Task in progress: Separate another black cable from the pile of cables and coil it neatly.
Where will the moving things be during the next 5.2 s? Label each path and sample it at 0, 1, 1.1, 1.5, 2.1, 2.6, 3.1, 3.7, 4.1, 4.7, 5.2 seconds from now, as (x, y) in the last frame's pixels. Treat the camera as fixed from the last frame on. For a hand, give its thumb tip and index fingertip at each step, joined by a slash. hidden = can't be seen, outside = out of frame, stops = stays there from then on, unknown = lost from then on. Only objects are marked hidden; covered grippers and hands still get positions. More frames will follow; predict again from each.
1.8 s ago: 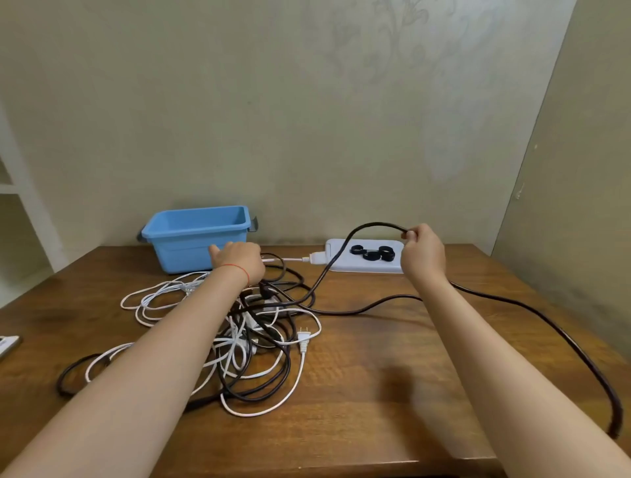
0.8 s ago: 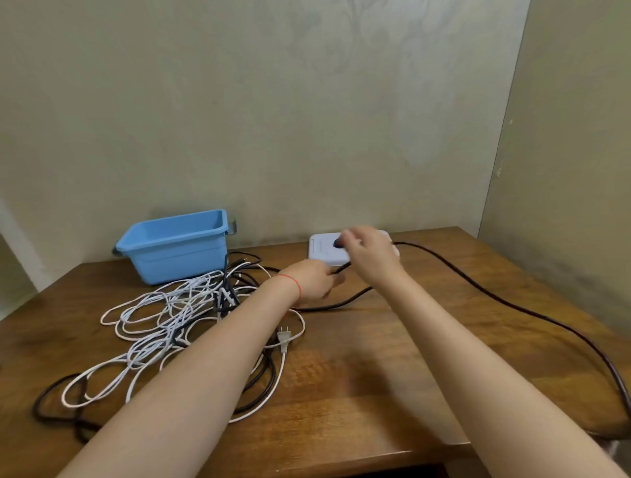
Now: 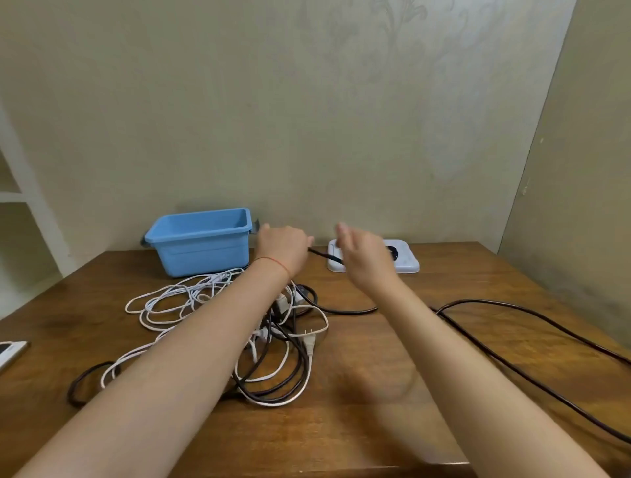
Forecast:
thick black HDMI cable: (327, 256) (365, 253) (301, 256) (308, 230) (289, 264) (303, 237) (279, 265) (336, 300) (296, 218) (294, 198) (293, 224)
tangle of white and black cables: (232, 335) (232, 335) (220, 336) (219, 336) (221, 340) (220, 334) (217, 340) (201, 336) (198, 340) (181, 336) (213, 340)
left hand: (298, 232)/(305, 235) (302, 272)/(296, 257) (296, 296)/(291, 257) (276, 251)/(274, 267) (273, 270)/(266, 272) (269, 238)/(263, 254) (278, 283)/(270, 278) (251, 233)/(261, 234) (266, 245)/(276, 241) (256, 190)/(263, 182) (281, 271)/(267, 266)
right hand: (348, 226)/(348, 252) (307, 246)/(321, 267) (305, 240)/(319, 259) (321, 223)/(320, 246) (292, 249)/(323, 264) (328, 235)/(331, 245) (285, 254)/(290, 267) (288, 244)/(282, 255) (311, 220)/(293, 223) (311, 229)/(298, 233) (296, 220)/(294, 223)

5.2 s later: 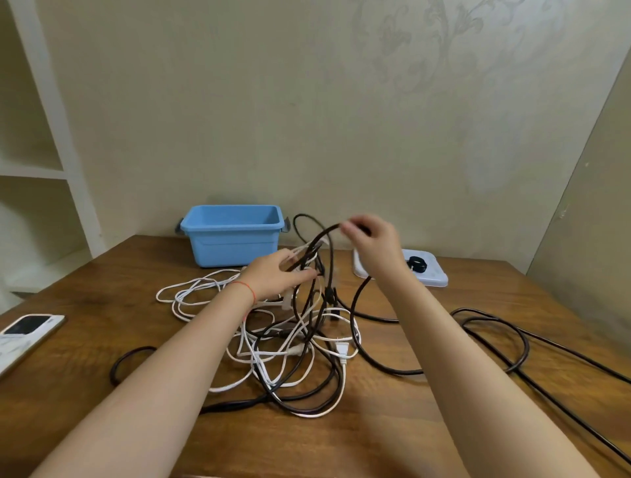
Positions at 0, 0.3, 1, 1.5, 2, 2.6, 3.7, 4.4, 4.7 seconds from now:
thick black HDMI cable: (337, 227) (351, 243) (349, 214) (366, 179) (364, 260) (401, 211) (373, 337) (367, 286) (350, 306)
tangle of white and black cables: (271, 337) (268, 337) (267, 337) (246, 329) stops
left hand: (319, 273)/(303, 266) (305, 284)/(282, 260) (291, 253)/(298, 242) (318, 200)/(330, 218) (357, 249)/(345, 264) (303, 236)/(306, 257) (365, 265)/(364, 273) (373, 263)/(344, 291) (354, 255)/(322, 279)
right hand: (341, 224)/(339, 226) (363, 239)/(357, 241) (365, 212)/(356, 223) (387, 218)/(373, 229) (361, 258)/(362, 222) (409, 229)/(395, 240) (336, 332)/(331, 333) (362, 283)/(374, 279) (349, 264)/(375, 281)

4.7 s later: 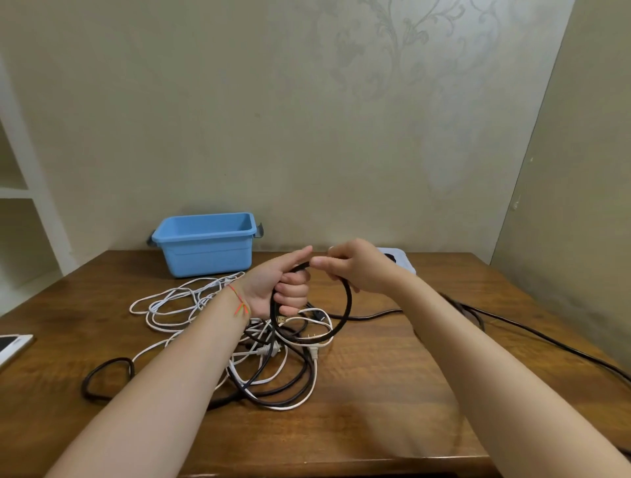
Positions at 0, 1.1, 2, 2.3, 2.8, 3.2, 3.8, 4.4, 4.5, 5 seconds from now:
thick black HDMI cable: (314, 301) (318, 274) (309, 266) (329, 268) (341, 292) (335, 283) (338, 294) (290, 272) (290, 269) (319, 267)
left hand: (315, 253)/(286, 277) (293, 260)/(304, 266) (334, 276)/(321, 300) (334, 264)/(316, 296) (332, 264)/(312, 285) (316, 256)/(328, 266) (318, 261)/(315, 283) (265, 260)/(276, 274) (269, 254)/(281, 269) (343, 276)/(336, 294)
right hand: (310, 261)/(335, 275) (381, 245)/(384, 247) (355, 285)/(356, 283) (352, 275)/(351, 281) (378, 244)/(366, 256) (348, 262)/(347, 277) (348, 257)/(354, 286) (375, 283)/(381, 284) (373, 287)/(377, 288) (337, 309)/(341, 312)

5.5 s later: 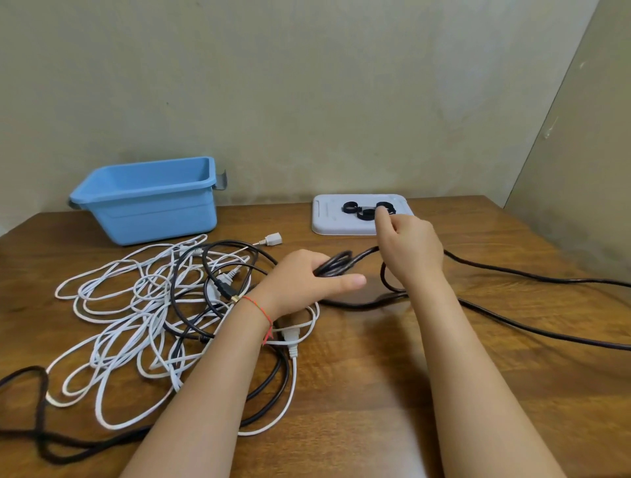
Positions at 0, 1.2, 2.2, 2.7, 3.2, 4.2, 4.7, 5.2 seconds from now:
thick black HDMI cable: (335, 264) (324, 269) (291, 274) (182, 229) (208, 142) (289, 309) (272, 276) (285, 304)
left hand: (361, 273)/(325, 287) (315, 224)/(310, 252) (247, 222)/(236, 261) (126, 198)/(160, 221) (218, 126)/(245, 173) (288, 263)/(243, 286) (252, 205)/(257, 243) (312, 219)/(298, 291)
right hand: (382, 208)/(391, 246) (424, 208)/(422, 214) (441, 248)/(445, 258) (365, 235)/(381, 237) (409, 199)/(392, 184) (376, 289)/(398, 280) (375, 297)/(388, 259) (347, 197)/(341, 160)

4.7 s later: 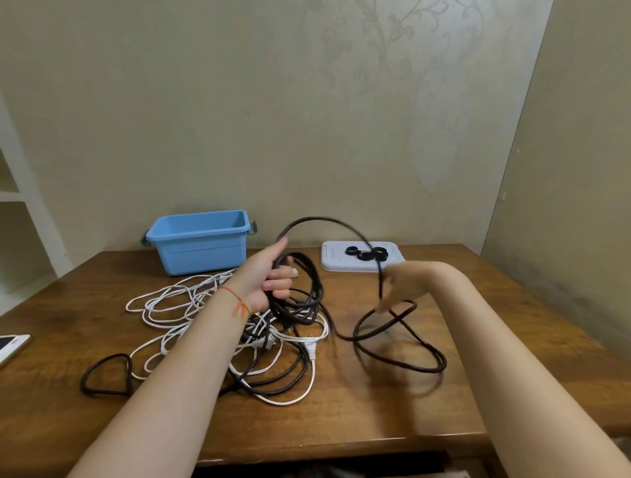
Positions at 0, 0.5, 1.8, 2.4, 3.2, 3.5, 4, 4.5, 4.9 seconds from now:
thick black HDMI cable: (298, 288) (309, 301) (318, 286) (291, 286) (300, 266) (295, 249) (317, 240) (334, 297) (303, 291)
left hand: (288, 239)/(292, 262) (328, 245)/(318, 291) (304, 230)/(298, 264) (278, 239)/(273, 259) (284, 223)/(297, 241) (301, 214)/(309, 233) (360, 241)/(343, 252) (355, 261)/(329, 287) (320, 251)/(317, 277)
right hand: (369, 304)/(379, 281) (349, 234)/(345, 212) (373, 242)/(373, 259) (369, 272)/(393, 269) (366, 278)/(365, 284) (342, 282)/(329, 280) (341, 296)/(338, 294) (355, 246)/(379, 269) (420, 280)/(419, 292)

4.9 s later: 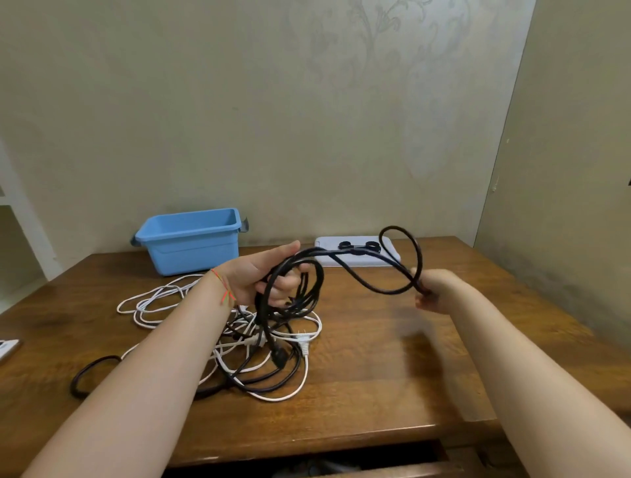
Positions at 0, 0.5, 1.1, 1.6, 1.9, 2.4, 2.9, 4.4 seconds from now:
thick black HDMI cable: (294, 286) (290, 273) (303, 280) (329, 250) (297, 258) (313, 273) (314, 266) (298, 253)
left hand: (307, 245)/(306, 271) (311, 250)/(301, 261) (312, 243)/(312, 257) (350, 263)/(331, 252) (317, 224)/(314, 242) (299, 225)/(298, 254) (286, 232)/(286, 251) (346, 263)/(329, 279)
right hand: (411, 272)/(410, 283) (428, 254)/(421, 262) (337, 255)/(343, 269) (361, 278)/(378, 290) (365, 193)/(347, 233) (362, 220)/(349, 237) (334, 226)/(323, 244) (344, 310)/(344, 311)

